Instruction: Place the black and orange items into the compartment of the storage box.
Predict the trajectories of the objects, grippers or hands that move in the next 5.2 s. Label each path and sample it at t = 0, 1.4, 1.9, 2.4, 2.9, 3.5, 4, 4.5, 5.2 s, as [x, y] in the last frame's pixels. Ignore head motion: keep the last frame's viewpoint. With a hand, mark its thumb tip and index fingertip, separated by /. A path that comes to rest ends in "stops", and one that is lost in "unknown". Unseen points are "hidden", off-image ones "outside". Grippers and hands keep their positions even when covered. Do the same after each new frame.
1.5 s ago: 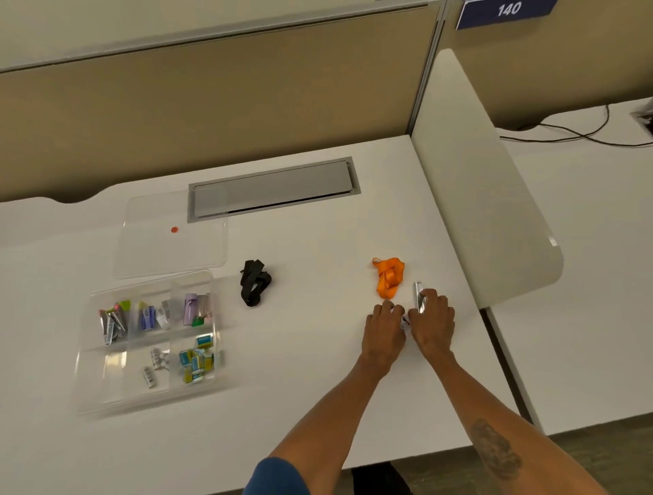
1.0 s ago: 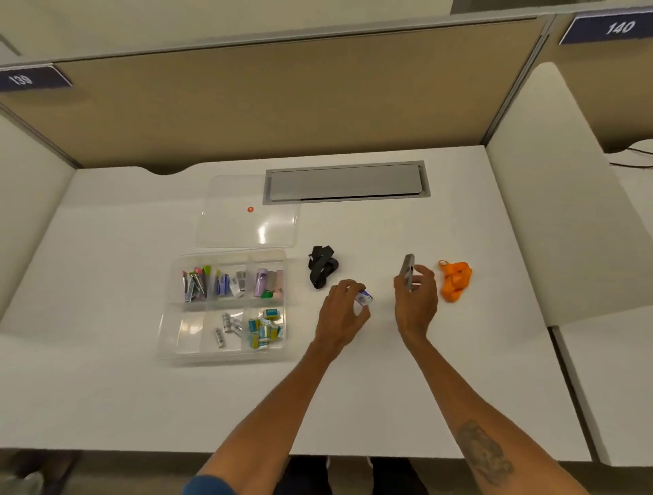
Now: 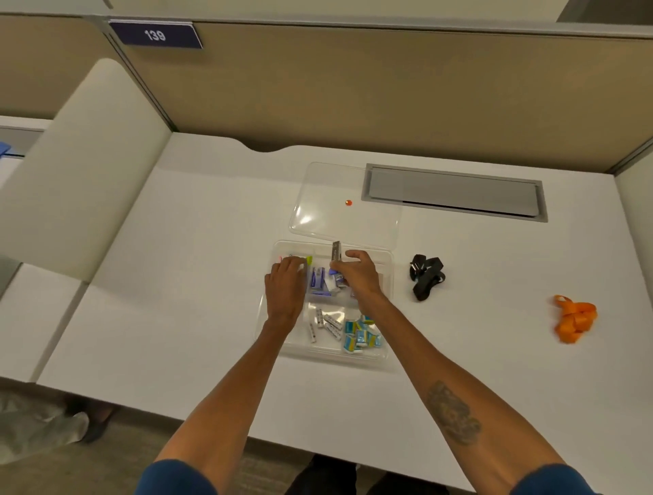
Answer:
silver and blue stapler: [337, 259] hidden [277, 265] stops
black lanyard: [426, 276] [426, 276] [416, 272] [426, 273] [444, 315] [348, 278] [280, 317] [286, 321] [286, 321]
left hand: [302, 271]/[302, 260] [291, 271]/[291, 259] [388, 278]/[387, 261] [439, 300]/[430, 251] [448, 321]/[452, 310] [353, 286]/[348, 277] [282, 319]/[269, 299] [331, 302]/[327, 280] [510, 331]/[512, 301]
right hand: [331, 263]/[344, 253] [319, 264]/[313, 258] [429, 280]/[426, 268] [492, 323]/[497, 296] [451, 334]/[458, 297] [354, 303]/[351, 287] [293, 325]/[289, 299] [347, 303]/[340, 282] [556, 330]/[567, 297]

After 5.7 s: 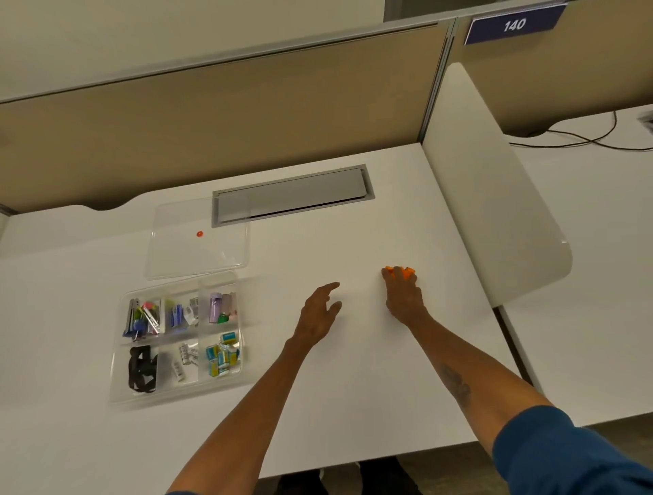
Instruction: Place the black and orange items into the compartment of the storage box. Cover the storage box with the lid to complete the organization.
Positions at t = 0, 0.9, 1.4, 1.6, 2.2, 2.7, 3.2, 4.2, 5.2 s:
orange lanyard: [401, 274] [225, 303] [136, 338] [121, 356] [130, 369] [141, 370] [136, 374] stops
clear plastic lid with red dot: [199, 236] [199, 236] [199, 236] [199, 236] [199, 236] [199, 236] [199, 236] [193, 227] [181, 316]
left hand: [339, 302]/[337, 283] [206, 293]/[232, 289] [119, 326]/[136, 324] [89, 339]/[110, 342] [142, 372]/[123, 350] [143, 374]/[132, 348] [100, 305]/[96, 297] [136, 239]/[128, 241] [95, 366]/[97, 354]
right hand: [399, 293]/[390, 271] [217, 301]/[217, 292] [117, 329]/[117, 329] [111, 340]/[106, 350] [138, 360]/[133, 357] [162, 352]/[155, 339] [199, 271]/[201, 260] [217, 236]/[234, 225] [233, 328]/[238, 313]

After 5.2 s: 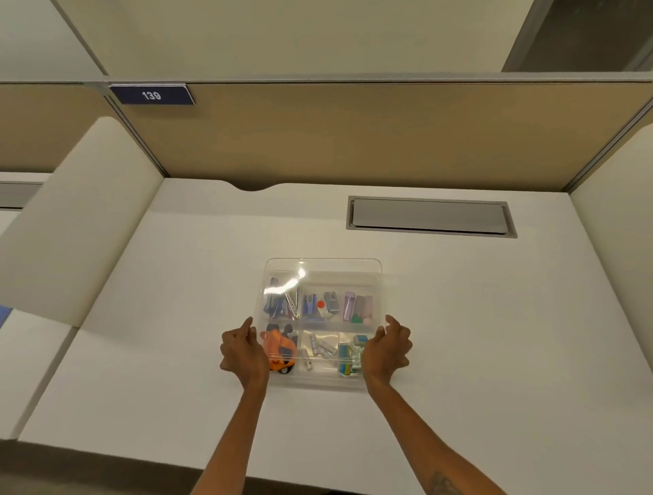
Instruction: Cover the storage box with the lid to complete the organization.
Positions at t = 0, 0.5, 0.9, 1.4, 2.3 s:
clear plastic lid with red dot: [320, 307] [316, 323] stops
left hand: [249, 334]/[250, 323] [246, 362]/[247, 347] [249, 353]/[250, 340] [291, 328]/[276, 306] [296, 330]/[278, 307]
right hand: [383, 333]/[386, 319] [380, 349]/[384, 336] [380, 350]/[385, 337] [343, 333]/[356, 307] [337, 335]/[353, 306]

